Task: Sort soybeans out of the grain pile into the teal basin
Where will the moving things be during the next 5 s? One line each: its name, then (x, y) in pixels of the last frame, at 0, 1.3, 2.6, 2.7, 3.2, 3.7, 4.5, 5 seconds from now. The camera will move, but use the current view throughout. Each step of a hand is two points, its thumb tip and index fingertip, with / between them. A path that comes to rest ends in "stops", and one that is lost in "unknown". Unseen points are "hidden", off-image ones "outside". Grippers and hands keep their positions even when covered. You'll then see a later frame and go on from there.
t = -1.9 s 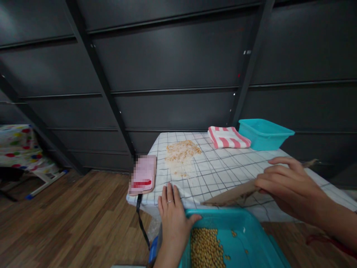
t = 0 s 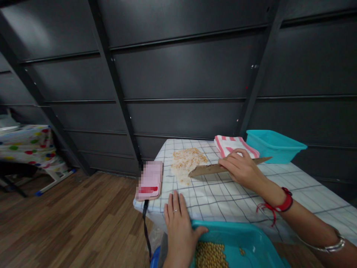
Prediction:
brown cardboard strip: (228, 167) (237, 183) (208, 168) (207, 169) (218, 176) (229, 183) (235, 185) (238, 193)
right hand: (226, 163)/(218, 165) (242, 181)/(233, 184) (203, 166)/(199, 165) (203, 166)/(198, 166) (216, 173)/(209, 175) (231, 180)/(222, 184) (235, 182)/(228, 184) (243, 189)/(234, 195)

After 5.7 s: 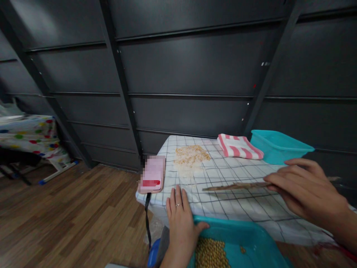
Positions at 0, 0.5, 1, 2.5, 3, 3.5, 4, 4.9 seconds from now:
brown cardboard strip: (267, 185) (234, 147) (251, 151) (245, 152) (253, 151) (256, 156) (258, 155) (249, 155)
right hand: (272, 183)/(264, 185) (227, 140)/(224, 140) (236, 142)/(232, 138) (228, 144)/(224, 141) (239, 142)/(233, 138) (240, 146)/(232, 144) (240, 144)/(234, 143) (240, 148)/(233, 149)

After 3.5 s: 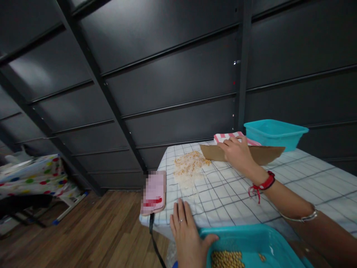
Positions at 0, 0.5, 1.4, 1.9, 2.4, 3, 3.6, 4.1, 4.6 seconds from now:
brown cardboard strip: (241, 154) (242, 153) (232, 155) (231, 156) (235, 159) (240, 165) (239, 164) (245, 171) (249, 171)
right hand: (224, 147)/(218, 147) (223, 146)/(219, 146) (222, 150)/(217, 152) (226, 150)/(219, 152) (229, 155)/(225, 155) (239, 160)/(231, 162) (236, 161)/(228, 162) (244, 166)/(236, 169) (249, 166)/(240, 169)

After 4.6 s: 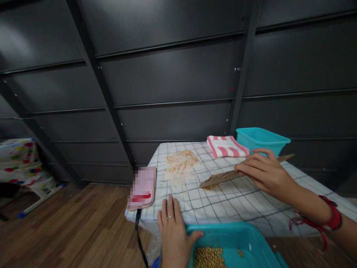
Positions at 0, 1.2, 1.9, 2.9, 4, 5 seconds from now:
brown cardboard strip: (243, 172) (246, 175) (247, 182) (266, 217) (211, 148) (205, 157)
right hand: (244, 167)/(235, 169) (247, 171)/(237, 174) (250, 178)/(240, 180) (265, 224)/(248, 224) (204, 144)/(201, 143) (201, 157)/(198, 154)

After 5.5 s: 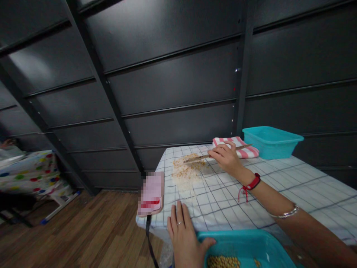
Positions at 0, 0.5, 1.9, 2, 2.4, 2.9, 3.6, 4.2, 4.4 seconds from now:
brown cardboard strip: (215, 155) (212, 159) (217, 164) (218, 165) (219, 163) (222, 168) (231, 168) (236, 170) (237, 170)
right hand: (212, 153)/(207, 155) (211, 157)/(206, 158) (213, 160)/(208, 160) (213, 160)/(209, 160) (215, 159)/(210, 159) (217, 161)/(214, 161) (222, 162)/(221, 161) (228, 166)/(226, 166) (229, 167)/(228, 166)

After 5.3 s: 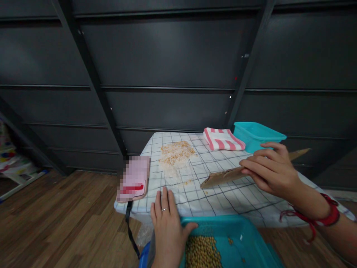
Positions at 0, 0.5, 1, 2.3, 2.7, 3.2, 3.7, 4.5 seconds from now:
brown cardboard strip: (250, 169) (249, 172) (266, 180) (292, 198) (247, 171) (245, 179) (248, 183) (251, 181)
right hand: (243, 167)/(239, 168) (260, 167)/(243, 168) (280, 180)/(250, 181) (300, 194)/(260, 190) (241, 169)/(221, 163) (248, 175)/(222, 171) (253, 180)/(227, 178) (252, 176)/(228, 173)

